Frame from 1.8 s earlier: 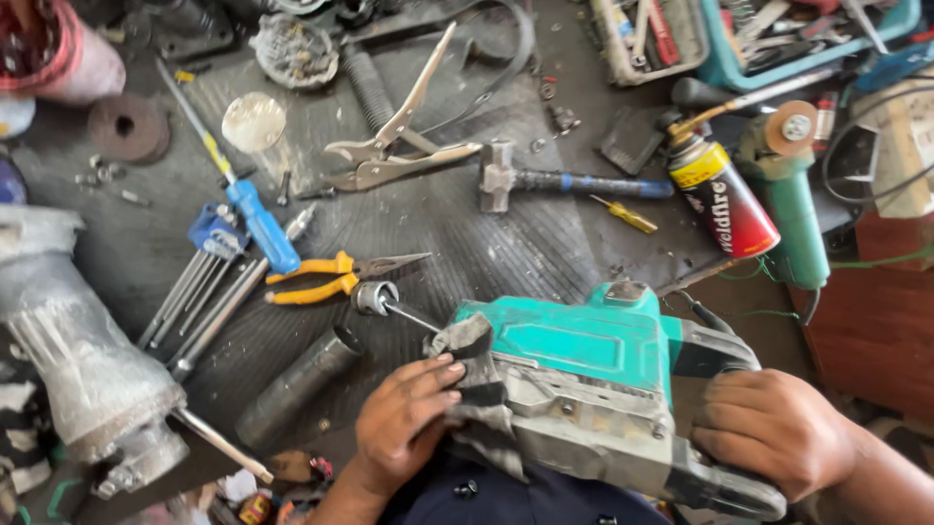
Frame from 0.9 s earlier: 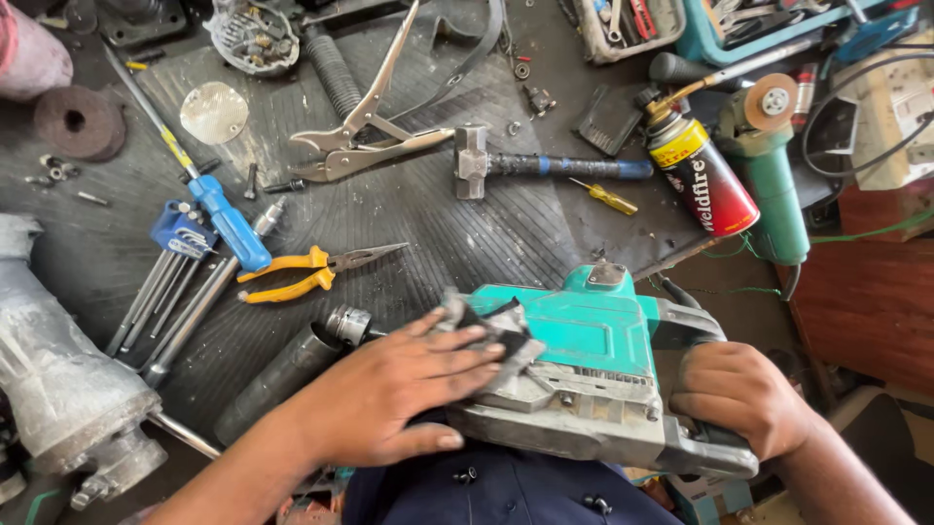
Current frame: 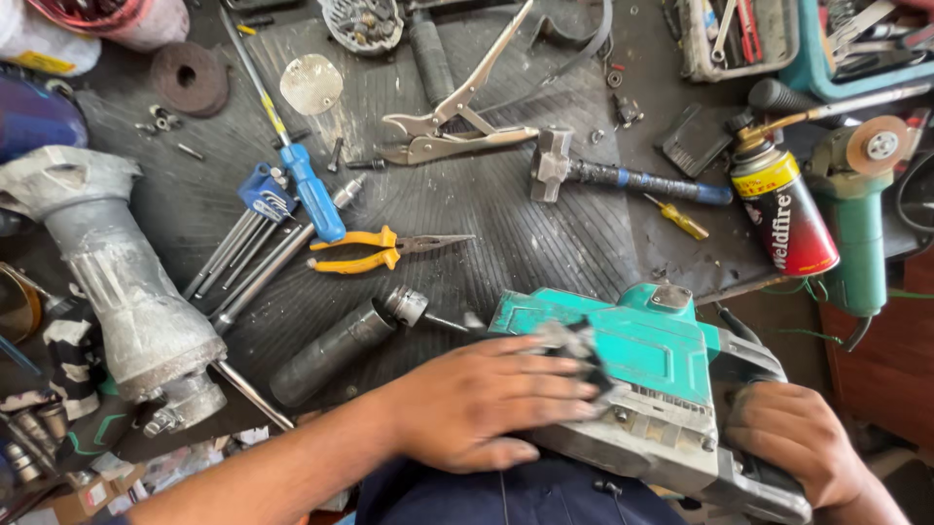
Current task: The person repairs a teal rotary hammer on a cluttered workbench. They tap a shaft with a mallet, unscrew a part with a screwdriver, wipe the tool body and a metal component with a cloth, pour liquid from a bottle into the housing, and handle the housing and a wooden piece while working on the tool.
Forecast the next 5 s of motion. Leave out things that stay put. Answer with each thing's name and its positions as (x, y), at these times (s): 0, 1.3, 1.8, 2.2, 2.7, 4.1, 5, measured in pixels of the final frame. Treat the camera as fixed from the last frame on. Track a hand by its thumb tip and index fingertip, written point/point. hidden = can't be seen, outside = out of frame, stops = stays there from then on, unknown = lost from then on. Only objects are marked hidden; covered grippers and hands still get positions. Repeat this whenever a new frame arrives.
teal rotary hammer body: (635, 391) (653, 363) (625, 351) (638, 341) (641, 335) (621, 291) (624, 204)
black and grey cloth: (572, 357) (617, 368) (445, 345) (588, 333) (611, 326) (424, 340) (493, 297)
short metal piston: (406, 305) (405, 293) (406, 288) (406, 285) (407, 283) (405, 270) (400, 241)
left hand: (533, 459)/(588, 407) (605, 411)/(614, 391) (456, 344)/(441, 335) (559, 381)/(570, 356) (587, 377)/(593, 338) (423, 366)/(428, 350) (509, 303)/(479, 282)
right hand: (738, 479)/(733, 433) (753, 445)/(755, 401) (754, 433)/(754, 385) (752, 393)/(757, 363) (751, 377)/(755, 347) (755, 276)/(763, 266) (773, 174)/(789, 149)

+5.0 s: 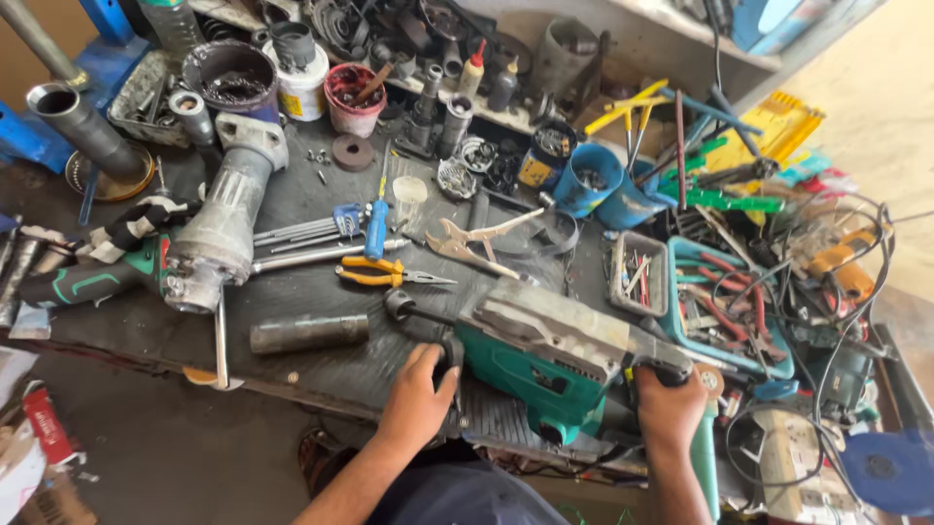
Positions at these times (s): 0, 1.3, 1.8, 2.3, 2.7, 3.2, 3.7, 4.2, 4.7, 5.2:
teal rotary hammer body: (552, 353) (597, 386) (646, 421) (624, 380) (638, 376) (641, 429) (596, 452) (694, 425) (694, 425) (694, 406)
black and grey cloth: (447, 359) (413, 335) stops
short metal piston: (398, 303) (458, 289) (431, 353) stops
left hand: (456, 368)/(441, 346) (531, 396)/(518, 333) (597, 463)/(585, 310) (616, 448)/(599, 316) (632, 439)/(616, 322) (641, 486)/(643, 373) (625, 414)/(650, 362) (706, 475)/(751, 465) (693, 455)/(731, 441) (750, 445)/(789, 402)
right hand: (640, 363)/(650, 354) (674, 390)/(710, 379) (599, 433)/(590, 417) (678, 458)/(727, 419) (623, 419)/(723, 404) (650, 501)/(726, 511) (629, 496)/(680, 517) (609, 490)/(696, 483) (589, 485)/(700, 470) (578, 476)/(709, 469)

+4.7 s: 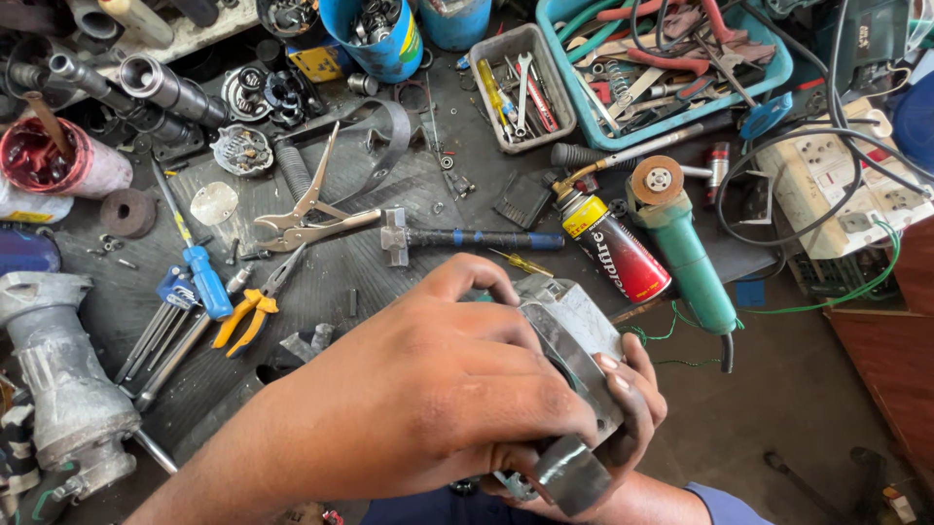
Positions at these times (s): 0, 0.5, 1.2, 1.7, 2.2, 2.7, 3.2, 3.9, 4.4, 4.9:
teal rotary hammer body: (569, 357) (546, 351) (519, 376) (517, 368) (512, 352) (529, 397) (514, 380) (507, 311) (452, 365) (417, 392)
left hand: (528, 470)/(559, 441) outside/(585, 386) (512, 437)/(476, 310) (526, 423)/(521, 425) (464, 373)/(448, 312) (469, 375)/(462, 291) (426, 459)/(427, 343) (528, 388)/(442, 290) (474, 435)/(374, 315) (373, 515)/(314, 396)
right hand: (493, 475)/(618, 383) (486, 460)/(633, 372) (501, 446)/(612, 371) (510, 440)/(597, 382) (507, 411)/(595, 360) (634, 434)/(622, 410) (492, 488)/(621, 391) (580, 353)/(672, 234) (476, 509)/(553, 334) (534, 303)/(561, 256)

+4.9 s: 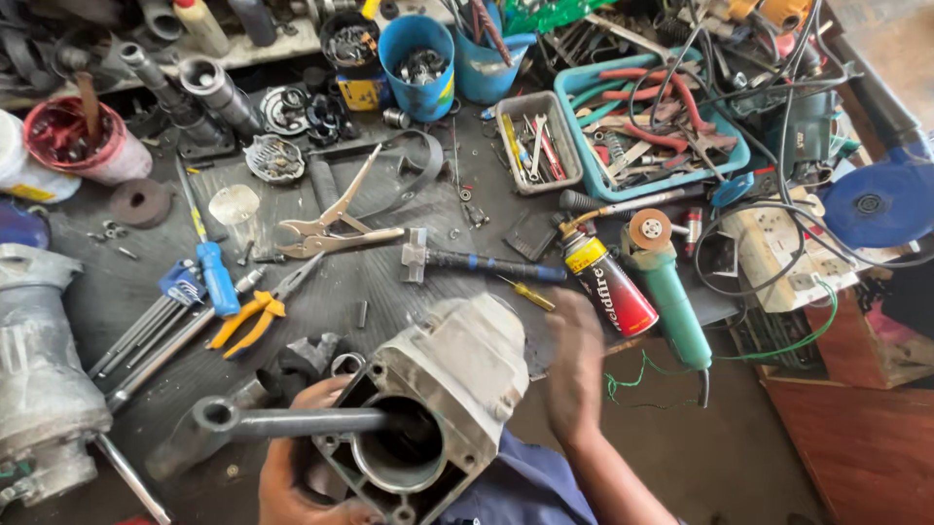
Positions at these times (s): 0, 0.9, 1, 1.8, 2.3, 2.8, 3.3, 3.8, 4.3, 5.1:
teal rotary hammer body: (430, 401) (355, 401) (361, 399) (541, 374) (533, 379) (516, 360) (468, 367) stops
black and grey cloth: (296, 365) (296, 365) (296, 365) (296, 365) (296, 365) (296, 365) (309, 375) (320, 384) (233, 330) (305, 443)
small steel pin: (362, 314) (362, 314) (362, 314) (362, 314) (362, 314) (362, 314) (362, 314) (362, 315) (362, 372) (363, 494)
left hand: (389, 516)/(336, 395) (310, 497)/(209, 401) (300, 499)/(203, 405) (421, 455)/(424, 383) (390, 461)/(409, 408) (297, 427)/(286, 363) (333, 367)/(315, 343) (309, 370)/(299, 346) (156, 361)/(139, 347) (239, 482)/(230, 470)
right hand: (550, 321)/(564, 288) (495, 414)/(500, 315) (492, 375)/(480, 319) (613, 314)/(614, 313) (571, 320)/(581, 307) (560, 299)/(591, 273) (494, 353)/(526, 329) (359, 312)/(341, 309) (361, 324)/(351, 314) (375, 510)/(352, 489)

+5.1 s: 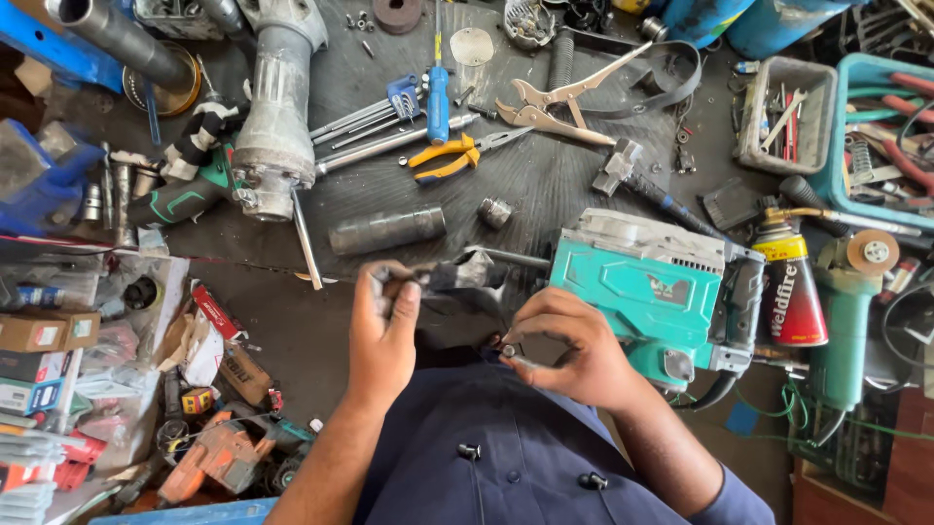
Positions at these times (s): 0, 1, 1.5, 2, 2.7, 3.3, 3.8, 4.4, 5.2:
black and grey cloth: (452, 289) (402, 331) (400, 374) (395, 232) (368, 169) stops
small steel pin: (508, 350) hidden hidden (458, 374) (424, 184) stops
steel cylinder sleeve: (387, 230) (387, 230) (387, 230) (387, 230) (387, 230) (417, 227) (407, 218) (414, 241) (395, 205)
left hand: (412, 286)/(406, 273) (393, 356)/(407, 331) (409, 343)/(424, 358) (390, 222)/(386, 210) (368, 183)/(368, 169) (409, 252)/(399, 219) (421, 249)/(403, 199) (402, 264)/(403, 207) (335, 182)/(332, 164)
right hand: (519, 367)/(514, 339) (400, 358)/(413, 352) (420, 381)/(436, 360) (444, 394)/(458, 365) (589, 419)/(609, 402) (529, 383)/(540, 365) (478, 311)/(482, 283) outside outside

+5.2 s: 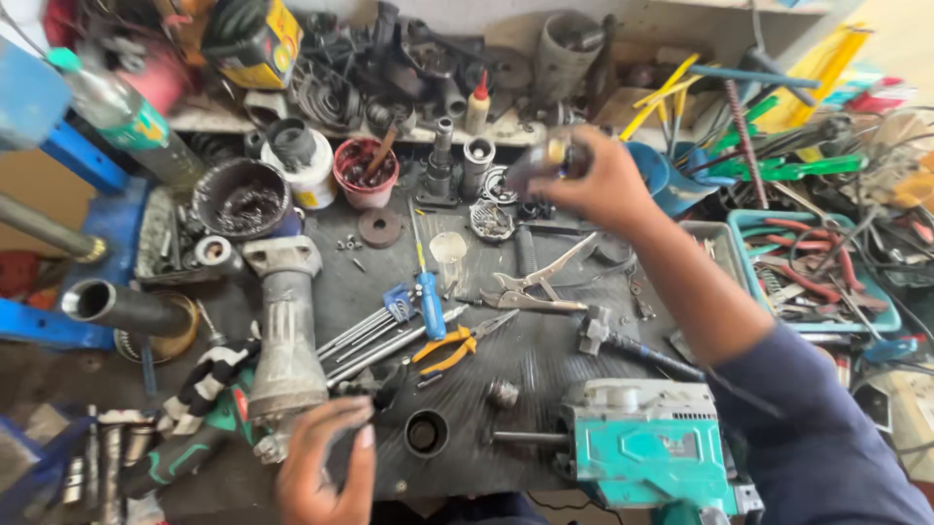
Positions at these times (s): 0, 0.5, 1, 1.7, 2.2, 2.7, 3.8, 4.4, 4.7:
steel cylinder sleeve: (425, 433) (425, 433) (425, 433) (425, 433) (425, 433) (425, 433) (426, 453) stops
dark squeeze bottle: (543, 163) (554, 173) (512, 110) (510, 110) (510, 110) (510, 110) hidden hidden hidden
oil bottle with red nozzle: (476, 108) (476, 108) (476, 108) (476, 108) (477, 112) (437, 235) (296, 494) (307, 518) (308, 507)
left hand: (365, 424)/(363, 410) (380, 435)/(381, 412) (331, 472)/(329, 456) (335, 456)/(340, 439) (328, 456)/(331, 440) (392, 400)/(367, 329) (296, 524)/(280, 469) outside/(295, 494) outside/(309, 481)
right hand: (527, 191)/(540, 137) (536, 192)/(555, 156) (490, 118)/(511, 79) (511, 76)/(534, 49) (478, 89)/(486, 77) (522, 221)/(522, 202) (416, 455)/(423, 427) (422, 464)/(423, 430) (414, 460)/(424, 430)

